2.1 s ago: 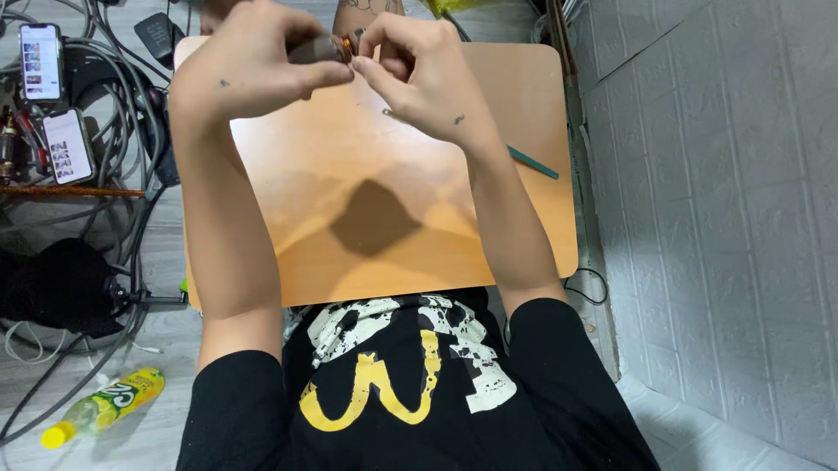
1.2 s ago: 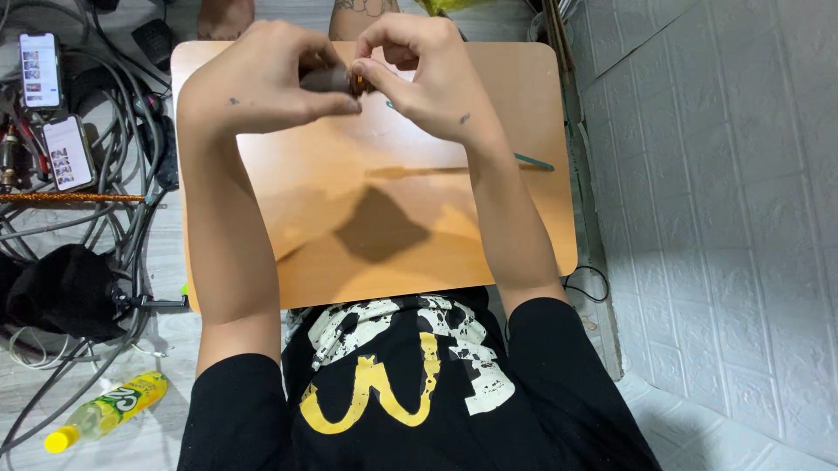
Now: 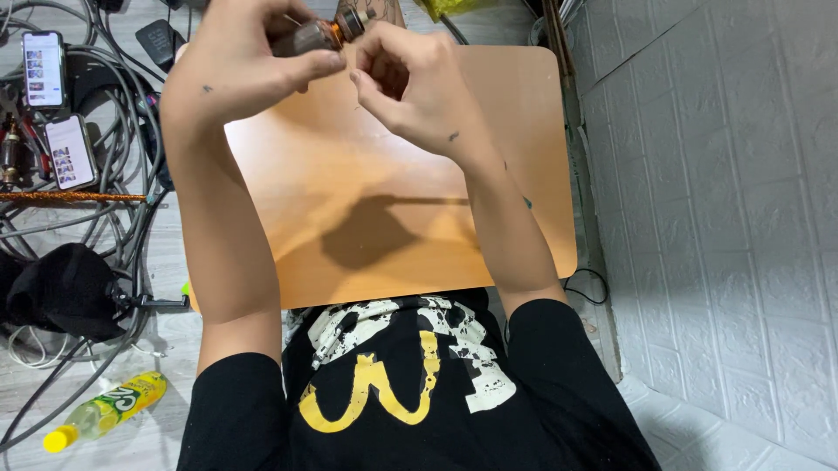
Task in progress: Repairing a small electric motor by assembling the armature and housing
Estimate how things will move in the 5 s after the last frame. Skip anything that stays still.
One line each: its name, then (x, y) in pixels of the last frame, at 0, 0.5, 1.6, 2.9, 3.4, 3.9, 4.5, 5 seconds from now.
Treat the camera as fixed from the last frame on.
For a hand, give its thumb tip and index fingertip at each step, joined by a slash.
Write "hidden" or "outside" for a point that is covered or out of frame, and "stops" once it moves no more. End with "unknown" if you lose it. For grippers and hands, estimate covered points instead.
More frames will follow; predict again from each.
small motor armature with copper windings: (321, 35) (331, 90) (319, 16) hidden hidden hidden (340, 88) (366, 158)
teal hacksaw blade wound with copper wire: (460, 149) (456, 151) (458, 166) (574, 121) (569, 108) (531, 174) (512, 169) (512, 169)
left hand: (337, 61)/(320, 51) (343, 127)/(349, 86) (323, 35)/(302, 41) outside/(21, 21) unknown
right hand: (356, 75)/(368, 81) (354, 53)/(358, 56) (368, 55)/(363, 45) (421, 85)/(419, 74) (493, 44)/(494, 72) (464, 105)/(460, 97) (374, 123)/(368, 107) (381, 139)/(382, 146)

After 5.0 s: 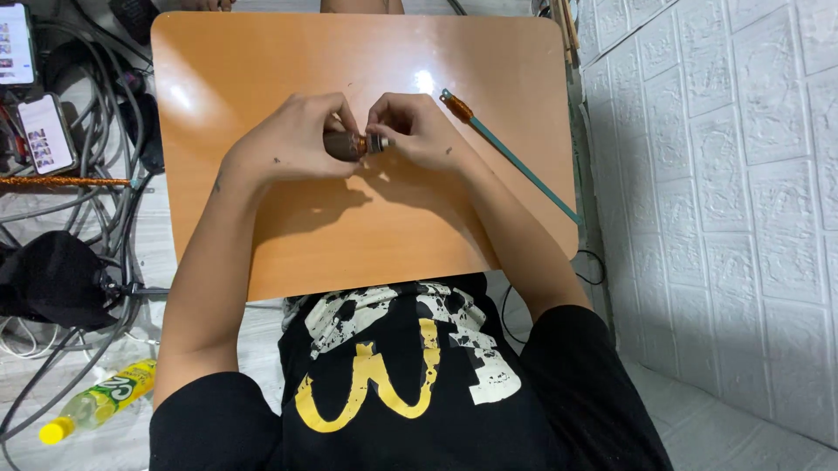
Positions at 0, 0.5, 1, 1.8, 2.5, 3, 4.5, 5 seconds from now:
small motor armature with copper windings: (355, 145) (354, 104) (351, 133) (341, 123) (329, 100) (359, 158) (334, 119) (344, 140)
teal hacksaw blade wound with copper wire: (509, 156) (509, 156) (509, 156) (509, 156) (509, 156) (509, 156) (473, 172) (462, 154)
left hand: (351, 165)/(352, 139) (357, 123)/(343, 106) (362, 151)/(353, 125) (349, 143)/(345, 125) (341, 121)/(331, 106) (360, 172)/(356, 161) (337, 136)/(335, 126) (361, 153)/(351, 140)
right hand: (370, 125)/(372, 132) (373, 132)/(377, 135) (395, 117)/(380, 115) (366, 126)/(371, 131) (363, 139)/(362, 141) (371, 123)/(375, 127) (367, 138)/(363, 139) (368, 131)/(365, 130)

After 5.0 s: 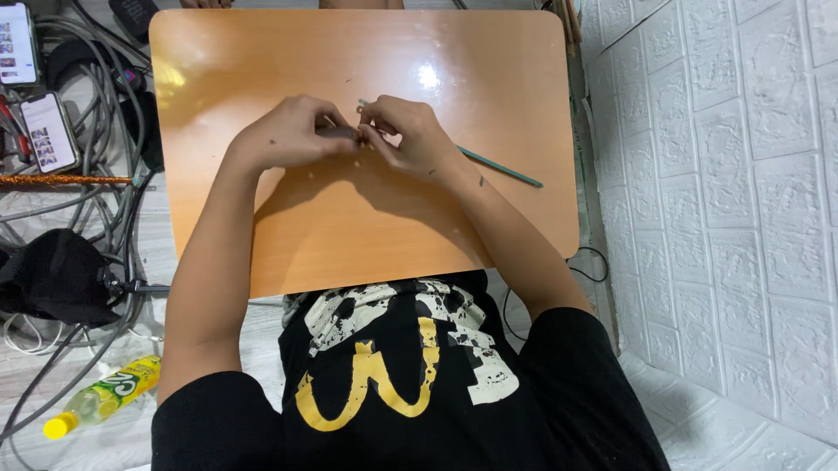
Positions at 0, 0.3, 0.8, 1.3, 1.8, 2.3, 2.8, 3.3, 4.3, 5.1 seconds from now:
small motor armature with copper windings: (340, 136) (329, 100) (347, 164) (334, 103) (352, 150) (340, 112) (344, 118) (347, 142) (323, 85) (328, 96)
teal hacksaw blade wound with copper wire: (460, 149) (459, 155) (454, 146) (459, 153) (466, 145) (469, 149) (469, 151) (478, 162) (463, 154) (463, 152)
left hand: (358, 149)/(348, 136) (331, 119)/(329, 107) (348, 175)/(347, 166) (336, 119)/(337, 116) (356, 162)/(359, 163) (345, 130)/(334, 112) (353, 140)/(341, 117) (347, 159)/(349, 133) (330, 104)/(315, 86) (335, 116)/(324, 95)
right hand: (364, 126)/(361, 125) (358, 139)/(354, 139) (358, 126)/(356, 125) (359, 131)/(362, 134) (372, 118)/(370, 119) (375, 126)/(370, 128) (367, 127)/(366, 127) (365, 118)/(362, 118) (368, 103)/(368, 105) (365, 130)/(360, 130)

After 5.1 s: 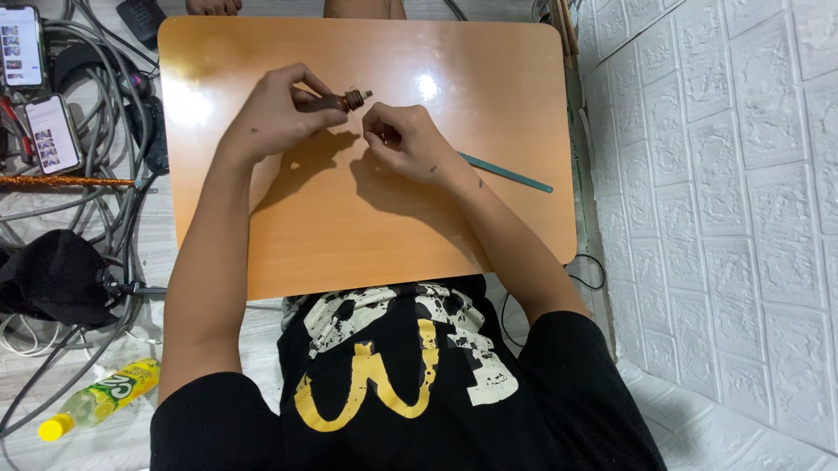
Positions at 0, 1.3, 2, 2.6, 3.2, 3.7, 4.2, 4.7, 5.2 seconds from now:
small motor armature with copper windings: (335, 102) (334, 166) (328, 104) (343, 139) (347, 169) (335, 101) (351, 169) (334, 102) (350, 162)
teal hacksaw blade wound with copper wire: (465, 158) (456, 156) (460, 163) (456, 143) (457, 145) (460, 146) (456, 138) (463, 144) (459, 135)
left hand: (341, 121)/(331, 101) (331, 176)/(334, 163) (335, 120)/(321, 108) (353, 156)/(348, 138) (342, 182)/(346, 160) (342, 116)/(330, 104) (350, 183)/(349, 165) (340, 119)/(327, 106) (355, 174)/(349, 156)

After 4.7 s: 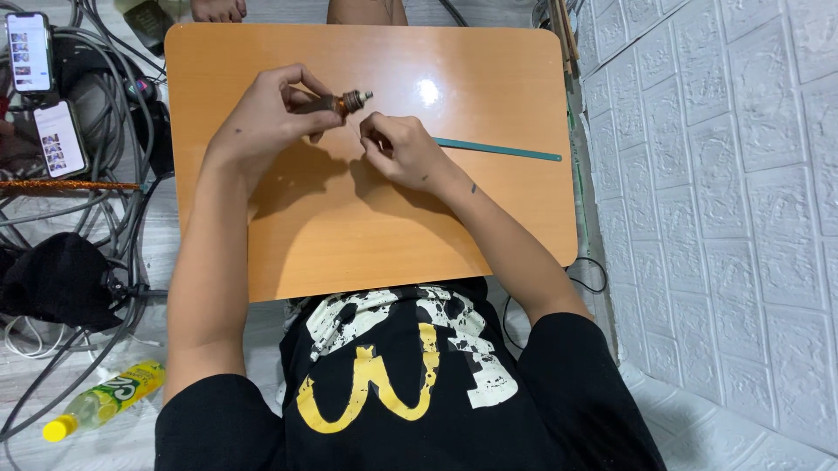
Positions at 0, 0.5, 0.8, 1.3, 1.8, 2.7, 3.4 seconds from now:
small motor armature with copper windings: (335, 105) (351, 164) (335, 104) (354, 179) (329, 102) (332, 105) (361, 168)
teal hacksaw blade wound with copper wire: (463, 145) (459, 137) (458, 140) (451, 128) (462, 146) (454, 139) (464, 126)
left hand: (342, 121)/(329, 109) (357, 176)/(350, 158) (336, 122)/(328, 102) (350, 191)/(350, 174) (331, 119)/(320, 107) (333, 120)/(317, 106) (361, 180)/(359, 160)
right hand: (366, 142)/(368, 141) (368, 127)/(364, 127) (359, 150)/(359, 149) (367, 122)/(364, 121) (361, 155)/(363, 152) (365, 159)/(363, 158) (376, 139)/(373, 135)

